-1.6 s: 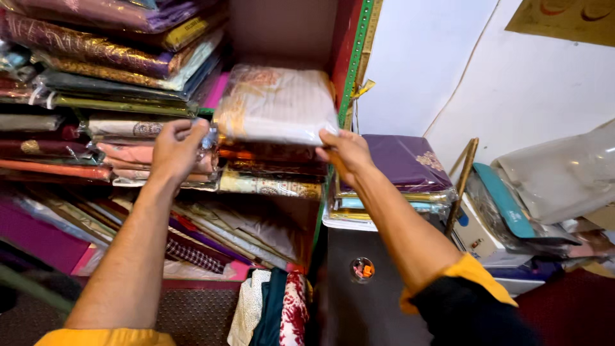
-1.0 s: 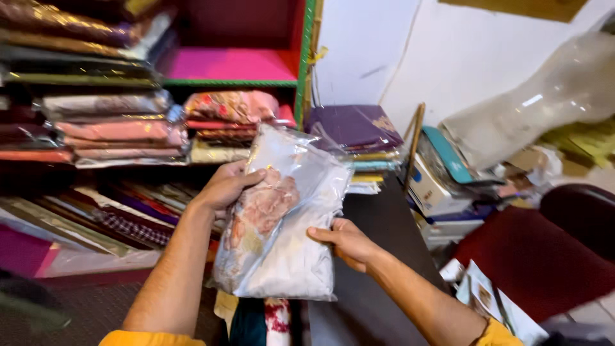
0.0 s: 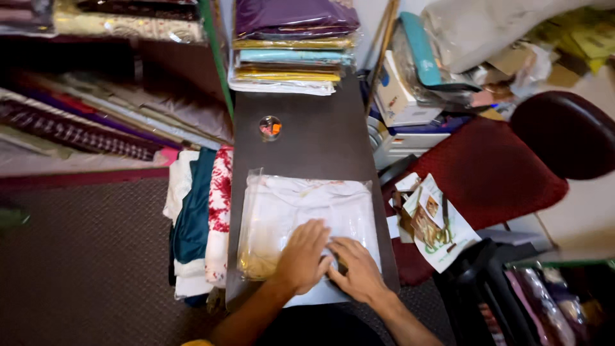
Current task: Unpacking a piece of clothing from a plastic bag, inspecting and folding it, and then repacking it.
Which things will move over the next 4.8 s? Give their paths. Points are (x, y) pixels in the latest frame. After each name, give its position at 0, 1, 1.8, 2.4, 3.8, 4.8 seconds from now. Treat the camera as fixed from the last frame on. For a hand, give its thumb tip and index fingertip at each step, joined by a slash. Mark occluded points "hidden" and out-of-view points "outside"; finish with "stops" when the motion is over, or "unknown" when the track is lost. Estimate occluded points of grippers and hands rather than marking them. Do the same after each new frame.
clear plastic bag: (307, 226) (305, 225) (316, 227) (338, 226) (352, 210) (352, 210)
white floral cloth with orange scroll border: (307, 223) (305, 226) (312, 227) (195, 195) (279, 222) (272, 225)
plain white folded garment: hidden hidden hidden hidden (283, 223) (302, 208)
left hand: (333, 257)/(330, 229) (238, 228)/(245, 229) (290, 226)/(270, 229) (178, 189)/(178, 172) (248, 224)/(224, 208) (323, 250)/(315, 251)
right hand: (329, 265)/(327, 245) (329, 251)/(332, 233) (378, 226)/(375, 227) (412, 236)/(411, 230) (318, 251)/(321, 229) (308, 229)/(315, 225)

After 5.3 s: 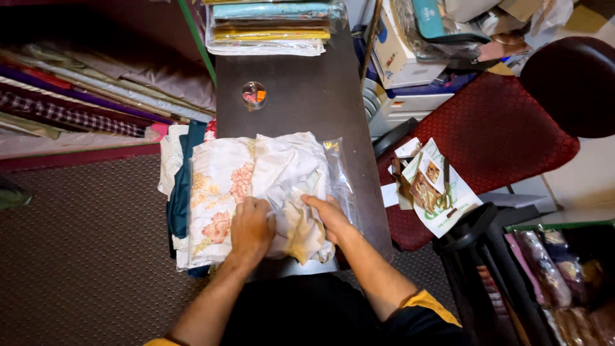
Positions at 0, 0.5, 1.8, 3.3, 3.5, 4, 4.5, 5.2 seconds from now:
white floral cloth with orange scroll border: (261, 198) (273, 199) (283, 189) (284, 192) (283, 193) (284, 195) (282, 197) (266, 191)
crumpled white floral garment: (240, 202) (244, 202) (267, 196) (275, 203) (277, 204) (278, 207) (277, 210) (128, 199)
plain white folded garment: (293, 183) (335, 184) (353, 184) stops
left hand: (272, 216)/(266, 209) (318, 220)/(315, 214) (317, 199)/(309, 189) (272, 182)/(261, 189) (281, 178)/(265, 190) (293, 192)/(276, 194) (287, 192)/(270, 195) (96, 196)/(83, 197)
right hand: (296, 195)/(305, 196) (339, 183)/(356, 182) (325, 203)/(342, 187) (307, 198)/(307, 193) (300, 198)/(299, 192) (299, 208)/(308, 181) (315, 195)/(316, 192) (308, 201)/(317, 189)

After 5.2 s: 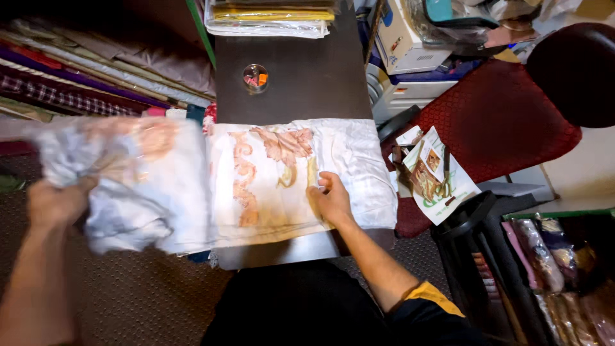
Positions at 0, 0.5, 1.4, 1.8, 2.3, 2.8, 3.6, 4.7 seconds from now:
white floral cloth with orange scroll border: (269, 178) (265, 179) (267, 177) (241, 171) (249, 166) (293, 125) (294, 171) (307, 173)
crumpled white floral garment: (130, 183) (170, 211) (189, 199) stops
left hand: (96, 178)/(83, 180) (127, 193)/(117, 185) (224, 185)/(208, 178) (282, 171)/(257, 158) (272, 173)/(275, 169) (188, 153)/(191, 151) (216, 163)/(209, 159) (252, 169)/(237, 173)
right hand: (311, 188)/(320, 176) (311, 186)/(319, 180) (308, 184)/(313, 175) (271, 216)/(272, 211) (282, 174)/(285, 181) (403, 144)/(387, 133) (379, 200)/(394, 184) (383, 211)/(377, 200)

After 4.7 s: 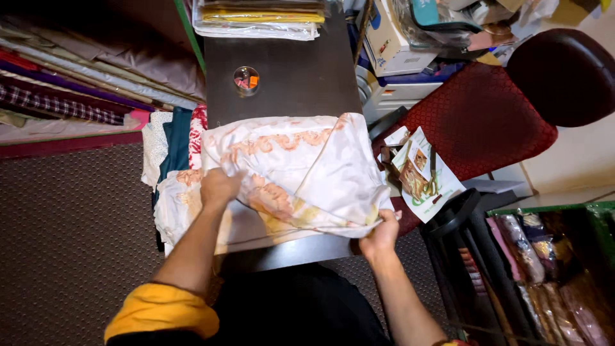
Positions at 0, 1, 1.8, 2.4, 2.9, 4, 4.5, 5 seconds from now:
white floral cloth with orange scroll border: (298, 175) (281, 151) (291, 155) (291, 153) (291, 151) (302, 207) (300, 253) (300, 233)
left hand: (242, 172)/(226, 177) (202, 202)/(190, 199) (235, 141)/(224, 128) (268, 132)/(259, 122) (301, 166)/(308, 159) (229, 303)/(226, 292) outside outside
right hand: (375, 211)/(368, 200) (388, 184)/(386, 183) (357, 134)/(362, 124) (347, 84)/(346, 86) (357, 148)/(353, 149) (418, 262)/(419, 265) (434, 342)/(432, 345) (450, 299)/(440, 301)

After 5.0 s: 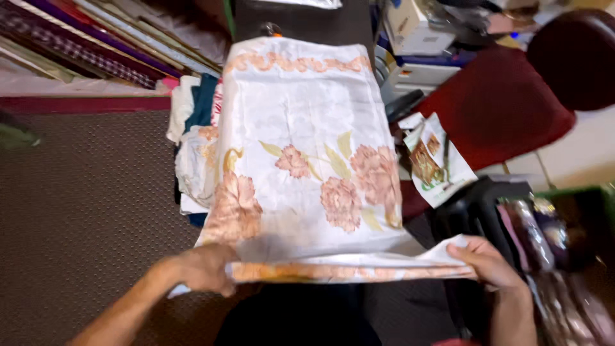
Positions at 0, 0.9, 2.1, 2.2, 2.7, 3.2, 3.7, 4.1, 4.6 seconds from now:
white floral cloth with orange scroll border: (309, 168) (304, 122) (306, 110) (306, 113) (304, 113) (304, 113) (305, 132) (306, 138) (303, 128)
left hand: (229, 295)/(235, 278) (213, 65)/(210, 63) (284, 185)/(297, 172) (275, 192)/(285, 178) (261, 177)/(263, 170) (211, 180)/(214, 179) (202, 195)/(204, 194) (209, 202)/(218, 200) (280, 193)/(272, 187)
right hand: (449, 250)/(440, 254) (385, 61)/(385, 60) (366, 138)/(370, 126) (347, 148)/(345, 139) (344, 168)/(332, 159) (414, 163)/(398, 159) (428, 191)/(415, 192) (414, 200)/(408, 198) (406, 178)/(409, 176)

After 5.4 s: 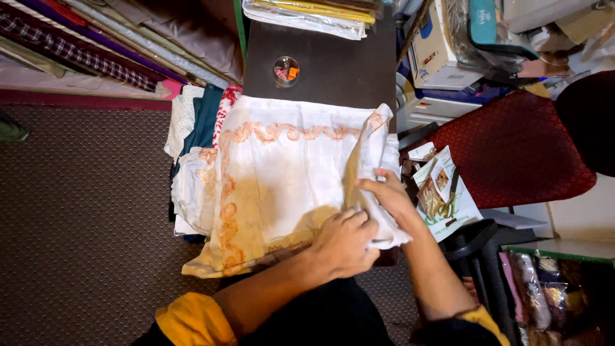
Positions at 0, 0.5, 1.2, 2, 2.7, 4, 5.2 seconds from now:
white floral cloth with orange scroll border: (293, 183) (307, 182) (250, 195) (252, 186) (257, 185) (296, 161) (299, 167)
left hand: (378, 244)/(373, 234) (394, 273)/(400, 256) (271, 277)/(263, 237) (219, 220)/(225, 228) (213, 233)/(234, 241) (261, 207)/(249, 200) (337, 234)/(328, 233)
right hand: (356, 183)/(375, 173) (397, 159)/(393, 162) (271, 111)/(269, 107) (289, 179)/(305, 162) (291, 239)/(290, 229) (361, 203)/(363, 200) (347, 242)/(358, 220)

